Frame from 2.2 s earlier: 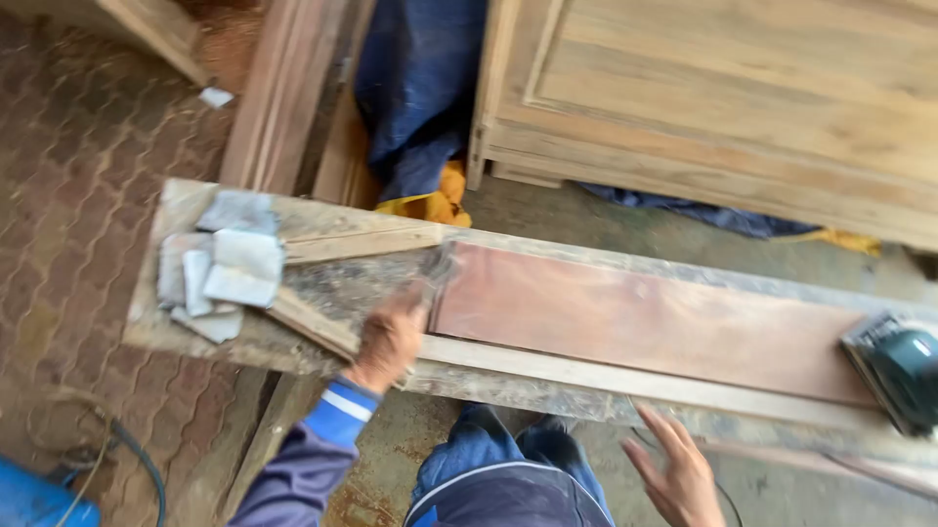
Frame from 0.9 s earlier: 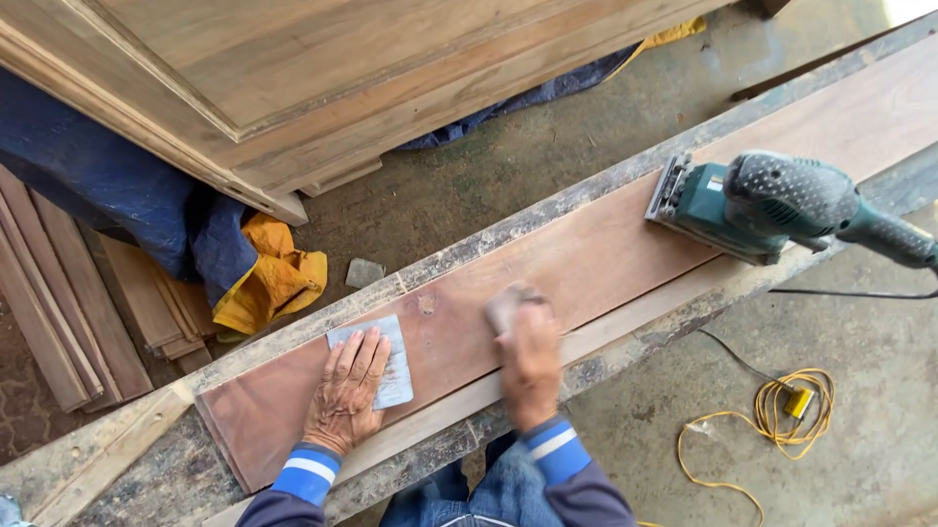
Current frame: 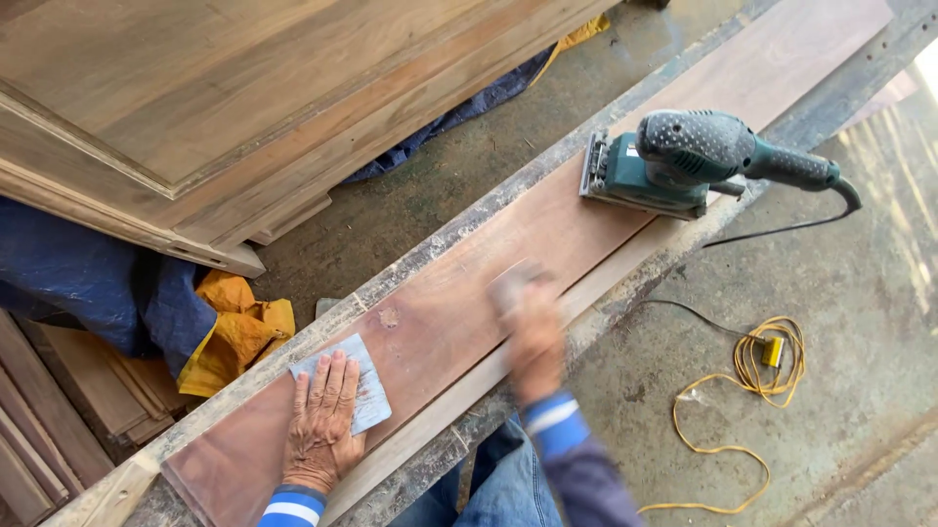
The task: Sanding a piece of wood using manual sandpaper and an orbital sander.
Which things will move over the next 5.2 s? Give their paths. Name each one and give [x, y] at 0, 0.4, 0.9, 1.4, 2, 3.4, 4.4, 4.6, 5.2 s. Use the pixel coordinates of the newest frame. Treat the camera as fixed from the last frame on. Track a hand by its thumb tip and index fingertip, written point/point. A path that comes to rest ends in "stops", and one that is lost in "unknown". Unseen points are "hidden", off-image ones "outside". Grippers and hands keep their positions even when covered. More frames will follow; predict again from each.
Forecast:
pale blue-grey sandpaper sheet: [342, 385] [344, 387] [341, 387] [340, 389] [339, 390] [425, 361] [314, 439] [323, 427] [271, 468]
small folded brown-grey sandpaper: [520, 290] [549, 229] [449, 267] [412, 375] [513, 274] [579, 230] [499, 255] [427, 294] [360, 362]
left hand: [358, 414]/[352, 361] [359, 417]/[353, 363] [362, 413]/[352, 363] [360, 416]/[350, 364] [361, 417]/[350, 365] [436, 382]/[451, 338] [334, 459]/[332, 410] [338, 445]/[337, 397] [297, 494]/[292, 444]
right hand: [510, 316]/[520, 292] [515, 267]/[513, 260] [460, 282]/[464, 258] [443, 354]/[435, 327] [510, 297]/[503, 280] [573, 257]/[582, 231] [499, 287]/[489, 263] [433, 319]/[433, 287] [376, 380]/[370, 350]

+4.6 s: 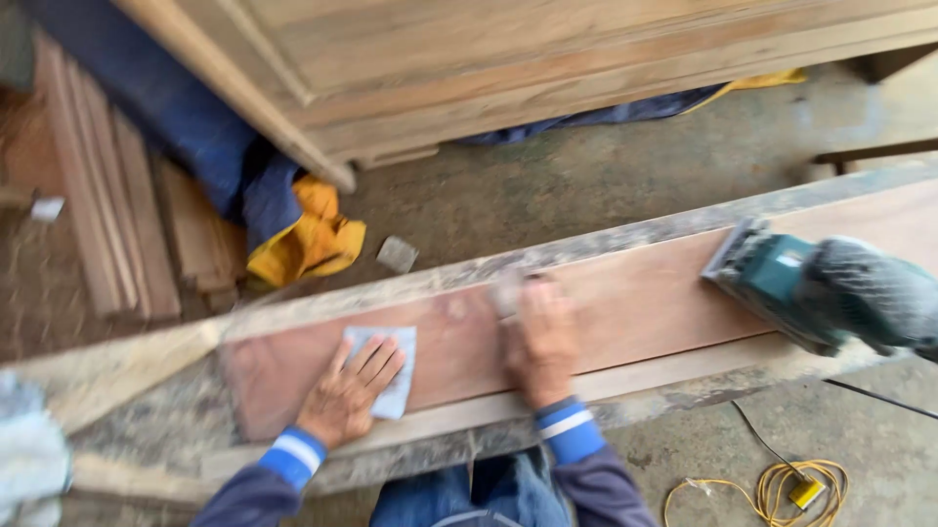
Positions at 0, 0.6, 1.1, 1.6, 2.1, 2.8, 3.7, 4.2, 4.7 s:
pale blue-grey sandpaper sheet: [377, 370] [320, 385] [299, 386] [298, 381] [300, 375] [453, 366] [464, 310] stops
small folded brown-grey sandpaper: [520, 294] [432, 328] [451, 305] [378, 338] [427, 382] [621, 327] [634, 350] [609, 382] [585, 390]
left hand: [382, 391]/[399, 350] [331, 416]/[346, 373] [307, 412]/[321, 370] [312, 415]/[322, 366] [313, 408]/[327, 361] [438, 391]/[476, 351] [464, 331]/[493, 301] [472, 335]/[497, 296] [463, 337]/[496, 300]
right hand: [515, 319]/[529, 291] [439, 350]/[446, 322] [454, 324]/[465, 299] [393, 353]/[404, 326] [453, 398]/[466, 376] [612, 347]/[617, 339] [617, 376]/[632, 349] [613, 405]/[595, 375] [606, 413]/[569, 389]

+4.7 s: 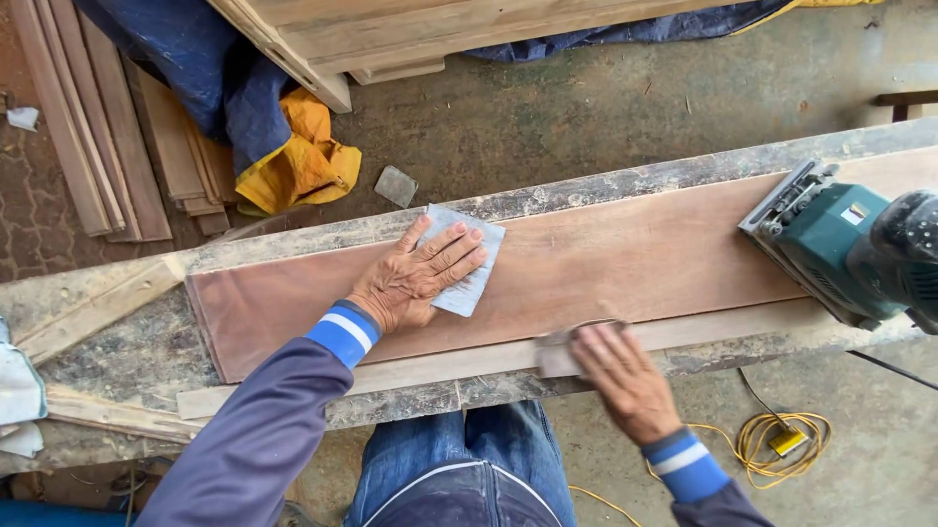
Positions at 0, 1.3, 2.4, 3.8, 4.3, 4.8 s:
pale blue-grey sandpaper sheet: [456, 259] [626, 274] [416, 296] [585, 289] [583, 294] [586, 299]
small folded brown-grey sandpaper: [575, 350] [708, 293] [654, 193] [707, 293] [702, 290] [700, 288]
left hand: [448, 289]/[484, 252] [594, 312]/[644, 271] [426, 333]/[443, 288] [575, 307]/[625, 278] [565, 314]/[615, 286] [574, 318]/[625, 285]
right hand: [595, 374]/[557, 347] [692, 320]/[709, 300] [624, 216]/[631, 196] [680, 307]/[705, 282] stops

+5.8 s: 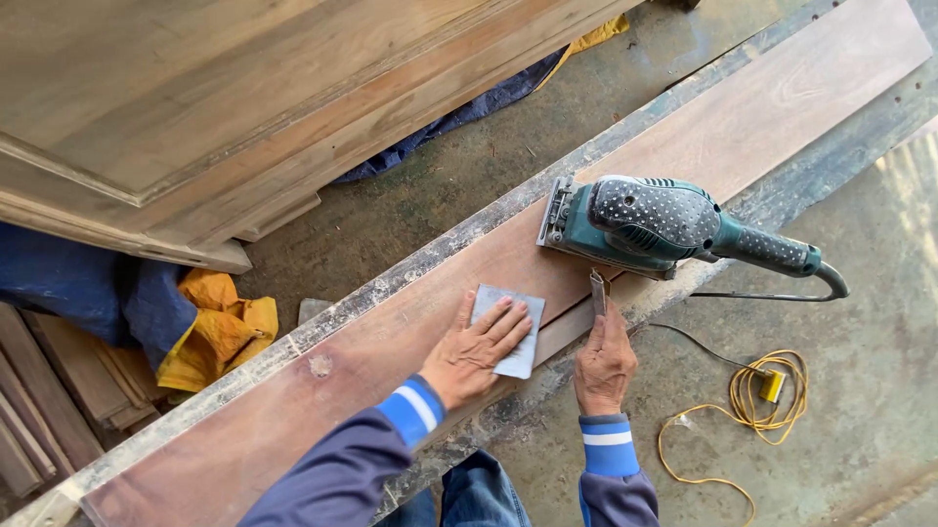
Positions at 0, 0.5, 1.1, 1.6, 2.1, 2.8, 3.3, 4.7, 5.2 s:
pale blue-grey sandpaper sheet: [504, 331] [486, 285] [495, 250] [257, 431] [287, 418] [198, 486] [240, 465] [268, 414] [216, 450]
small folded brown-grey sandpaper: [599, 294] [589, 289] [581, 293] [452, 262] [396, 335] [408, 361] [388, 398] [527, 305] [518, 309]
left hand: [515, 366]/[536, 316] [498, 310]/[514, 263] [499, 285]/[512, 237] [280, 454]/[276, 404] [293, 446]/[296, 395] [248, 506]/[202, 467] [305, 467]/[249, 437] [309, 405]/[248, 413] [270, 430]/[207, 443]
right hand: [600, 317]/[606, 297] [589, 317]/[597, 293] [564, 317]/[577, 292] [451, 287]/[452, 263] [414, 358]/[399, 333] [409, 392]/[399, 365] [401, 425]/[389, 398] [537, 314]/[523, 298] unknown

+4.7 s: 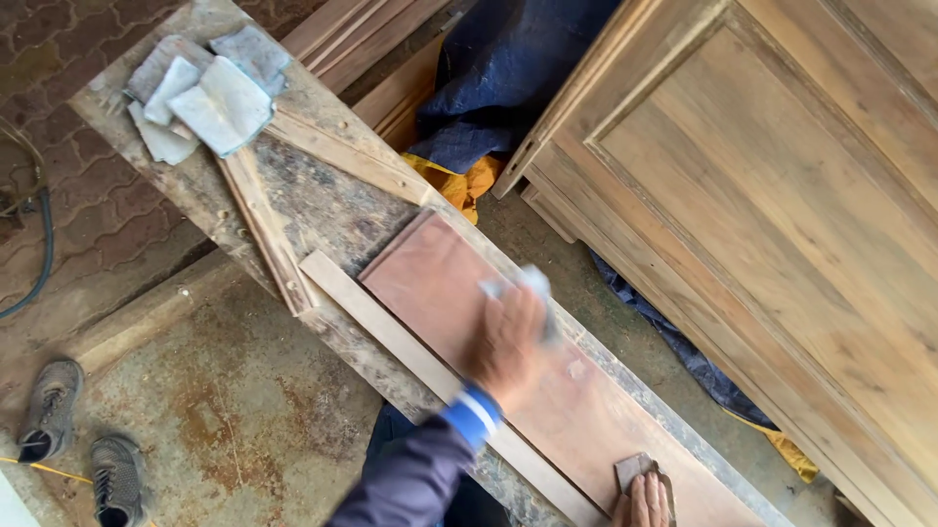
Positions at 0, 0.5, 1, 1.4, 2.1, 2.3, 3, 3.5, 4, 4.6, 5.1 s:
pale blue-grey sandpaper sheet: [520, 305] [474, 270] [440, 245] [411, 265] [413, 273] [414, 272] [414, 268] [479, 254] [448, 244] [494, 283] [423, 263]
small folded brown-grey sandpaper: [640, 477] [640, 472] [639, 466] [521, 304] [500, 284] [483, 254] [463, 226] [624, 394] [649, 439] [666, 457] [591, 359]
left hand: [533, 333]/[524, 292] [503, 308]/[484, 264] [479, 282]/[456, 233] [443, 299]/[427, 252] [439, 297]/[422, 252] [438, 297]/[422, 252] [441, 299]/[421, 248] [517, 295]/[496, 251] [500, 275]/[467, 231] [527, 320]/[520, 279] [454, 293]/[438, 248]

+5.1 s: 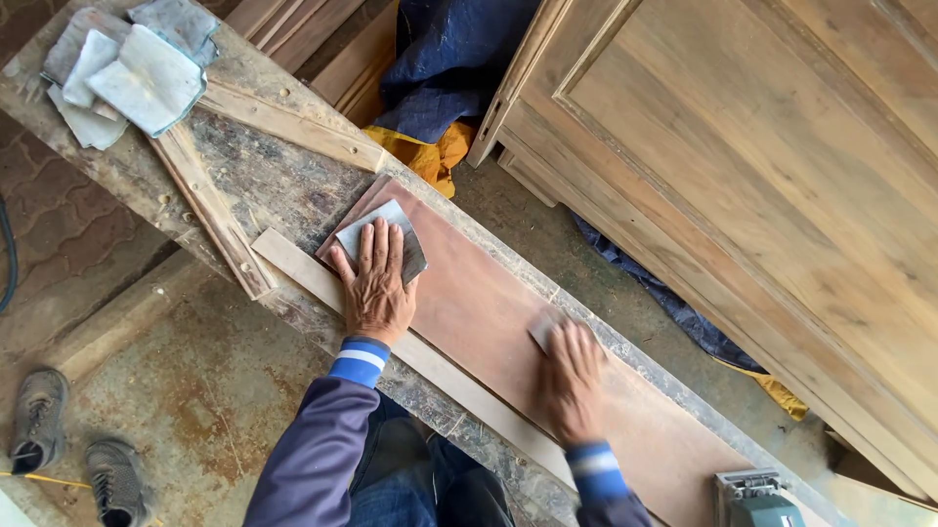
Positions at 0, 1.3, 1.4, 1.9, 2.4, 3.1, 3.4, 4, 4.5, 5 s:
pale blue-grey sandpaper sheet: [381, 244] [385, 241] [384, 242] [367, 247] [344, 267] [352, 268] stops
small folded brown-grey sandpaper: [558, 331] [588, 377] [567, 356] [544, 366] [455, 299] [411, 249] [408, 253] [412, 245] [404, 232] [398, 213]
left hand: [416, 274]/[395, 228] [416, 273]/[396, 226] [417, 274]/[397, 227] [408, 269]/[371, 232] [377, 283]/[336, 254] [384, 288]/[353, 254] [385, 288]/[354, 253] stops
right hand: [557, 360]/[563, 329] [562, 398]/[577, 361] [539, 385]/[557, 346] [520, 399]/[530, 360] [444, 333]/[443, 293] [400, 283]/[392, 243] [399, 291]/[393, 249] [398, 277]/[394, 240] [387, 268]/[383, 231] [389, 250]/[390, 215]

